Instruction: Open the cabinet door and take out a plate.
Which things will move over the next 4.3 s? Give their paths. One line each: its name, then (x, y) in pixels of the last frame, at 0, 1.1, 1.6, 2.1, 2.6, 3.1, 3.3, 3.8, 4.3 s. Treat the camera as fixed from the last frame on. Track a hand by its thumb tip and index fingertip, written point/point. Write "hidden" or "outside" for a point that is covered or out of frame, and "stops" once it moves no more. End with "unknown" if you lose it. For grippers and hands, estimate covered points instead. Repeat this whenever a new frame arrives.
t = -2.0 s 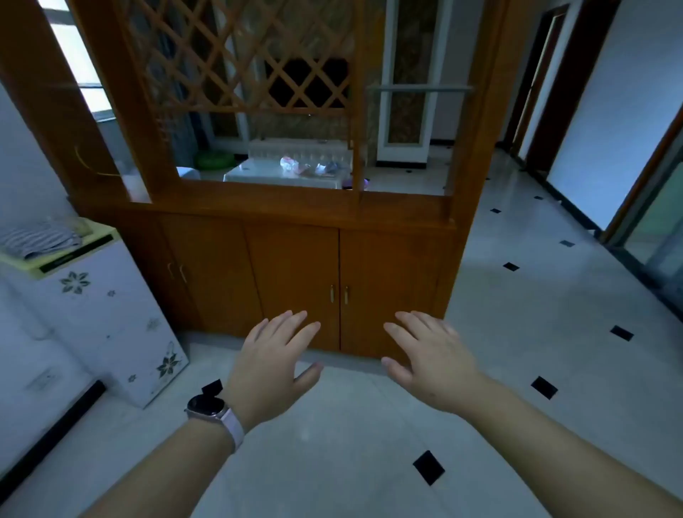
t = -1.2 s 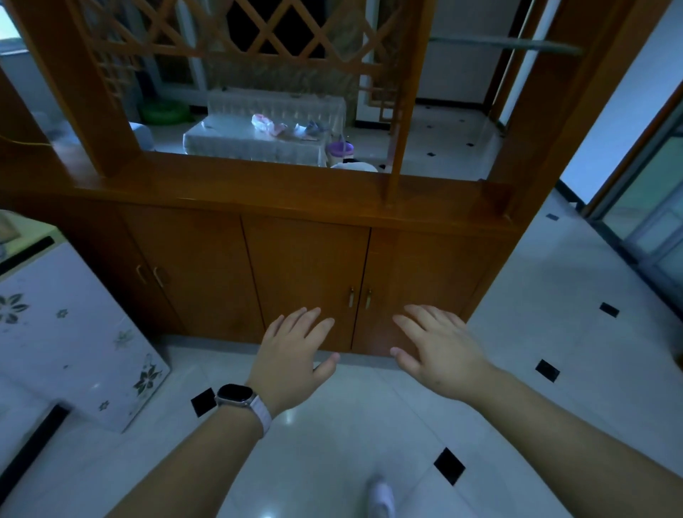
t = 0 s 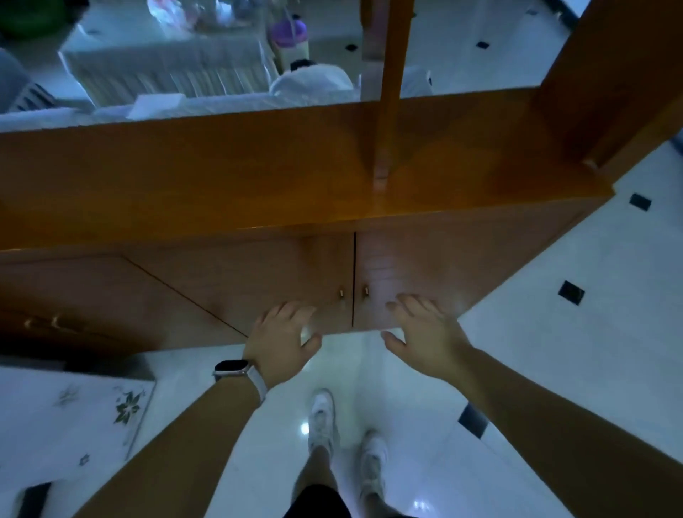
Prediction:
left-hinged wooden cabinet door: (267, 281) (268, 276) (263, 290) (249, 310) (221, 344) (201, 357) (201, 371) (160, 385) (160, 385)
right-hinged wooden cabinet door: (443, 269) (452, 263) (453, 270) (467, 297) (487, 325) (499, 304) (503, 313) (524, 327) (524, 327)
left hand: (318, 335)/(313, 312) (350, 303)/(348, 306) (346, 344)/(344, 337) (336, 391)/(327, 389) (311, 419)/(293, 415) (245, 463)/(206, 443) (217, 483)/(160, 446) outside/(213, 473) (311, 438)/(301, 401)
right hand: (387, 333)/(393, 312) (364, 300)/(365, 304) (372, 333)/(374, 335) (387, 377)/(399, 377) (412, 400)/(428, 394) (475, 429)/(515, 395) (506, 449)/(548, 402) (551, 463)/(559, 418) (509, 406)/(509, 377)

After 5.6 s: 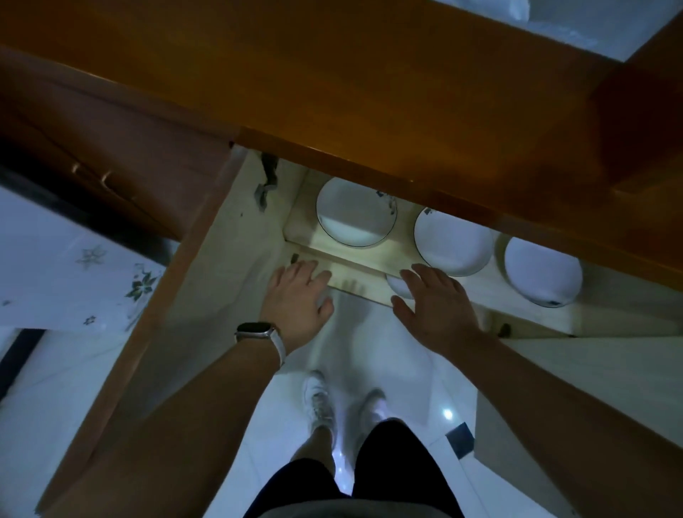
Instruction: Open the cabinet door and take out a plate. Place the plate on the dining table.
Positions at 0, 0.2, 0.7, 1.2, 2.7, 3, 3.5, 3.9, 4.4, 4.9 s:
white plate with cartoon rim: (356, 210) (356, 210) (356, 210) (355, 208) (474, 347) (604, 486) outside hidden hidden hidden
left hand: (327, 303)/(322, 283) (327, 283)/(321, 264) (332, 233)/(319, 229) (328, 229)/(326, 223) (408, 349)/(417, 312) (524, 473)/(553, 419) outside unknown
right hand: (397, 300)/(407, 276) (383, 280)/(393, 260) (372, 241)/(389, 237) (377, 243)/(372, 241) (525, 407)/(533, 371) outside outside unknown

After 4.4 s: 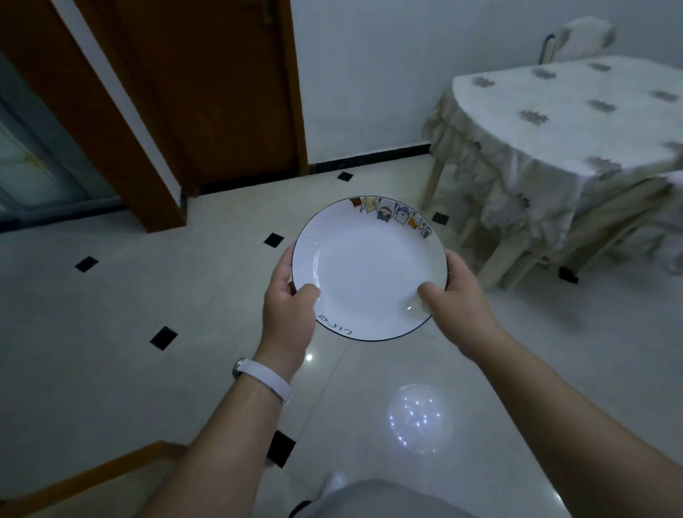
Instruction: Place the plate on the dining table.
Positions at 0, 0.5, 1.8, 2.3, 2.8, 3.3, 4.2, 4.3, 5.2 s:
white plate with cartoon rim: (369, 268) (512, 266) outside outside outside outside outside outside outside
left hand: (313, 294)/(312, 242) (448, 265)/(462, 221) outside outside outside outside outside outside outside
right hand: (425, 289)/(417, 263) (562, 306)/(569, 275) outside outside outside outside outside outside outside

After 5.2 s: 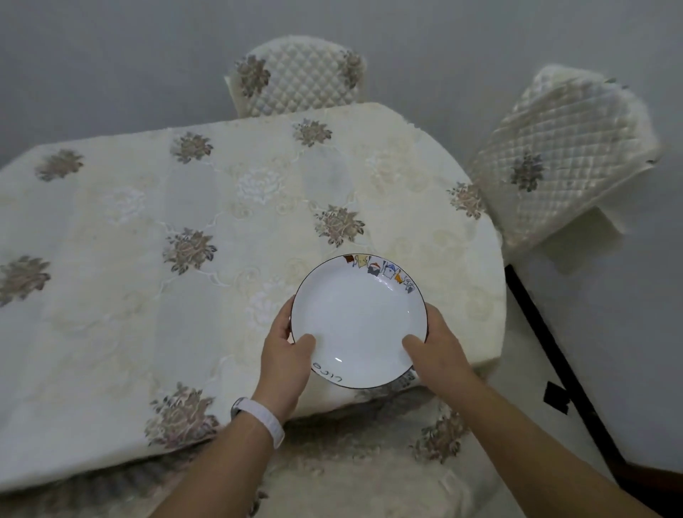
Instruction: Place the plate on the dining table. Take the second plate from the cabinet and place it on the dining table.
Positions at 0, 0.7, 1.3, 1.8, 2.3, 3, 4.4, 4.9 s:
white plate with cartoon rim: (359, 320) (343, 328) (340, 320) (340, 320) (340, 320) hidden hidden hidden
left hand: (309, 342)/(308, 295) (309, 346)/(309, 324) (282, 350)/(277, 333) (200, 468)/(175, 435) outside unknown
right hand: (410, 339)/(408, 306) (386, 331)/(380, 305) (385, 307)/(389, 286) (257, 428)/(243, 390) outside unknown

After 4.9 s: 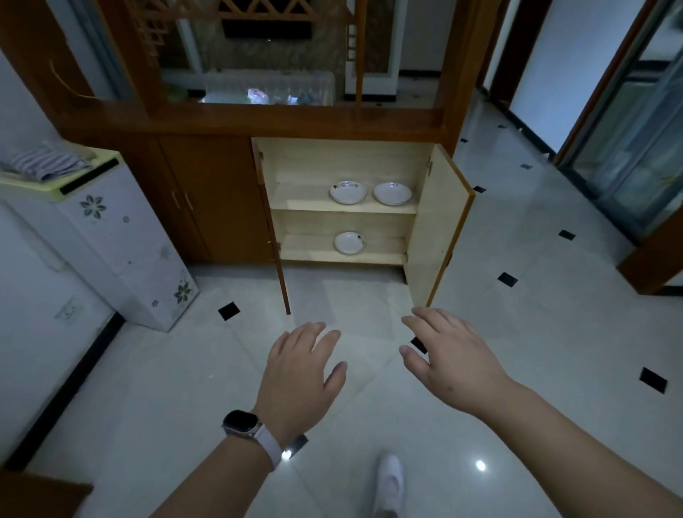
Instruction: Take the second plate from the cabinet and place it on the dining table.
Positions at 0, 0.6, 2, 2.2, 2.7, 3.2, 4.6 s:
white plate with cartoon rim: (348, 192) (348, 192) (348, 192) (348, 192) (348, 192) (348, 192) (358, 172)
left hand: (340, 364)/(334, 338) (349, 229)/(342, 219) (328, 165)/(327, 163) (327, 171)/(326, 170) (334, 190)/(329, 191) (337, 196)/(333, 199) (340, 178)/(342, 164)
right hand: (404, 346)/(405, 321) (388, 221)/(387, 215) (354, 156)/(359, 160) (356, 168)/(359, 167) (356, 190)/(360, 192) (356, 197)/(360, 199) (377, 179)/(374, 170)

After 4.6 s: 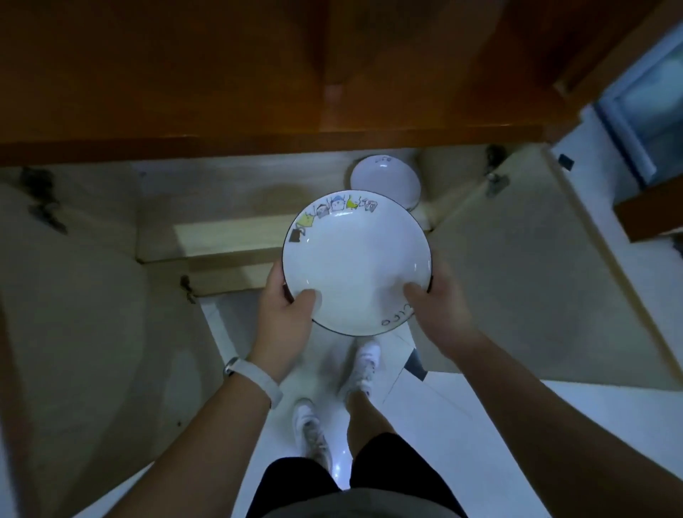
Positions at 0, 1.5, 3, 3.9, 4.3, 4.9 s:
white plate with cartoon rim: (356, 263) outside hidden hidden hidden hidden
left hand: (312, 296)/(312, 255) outside unknown

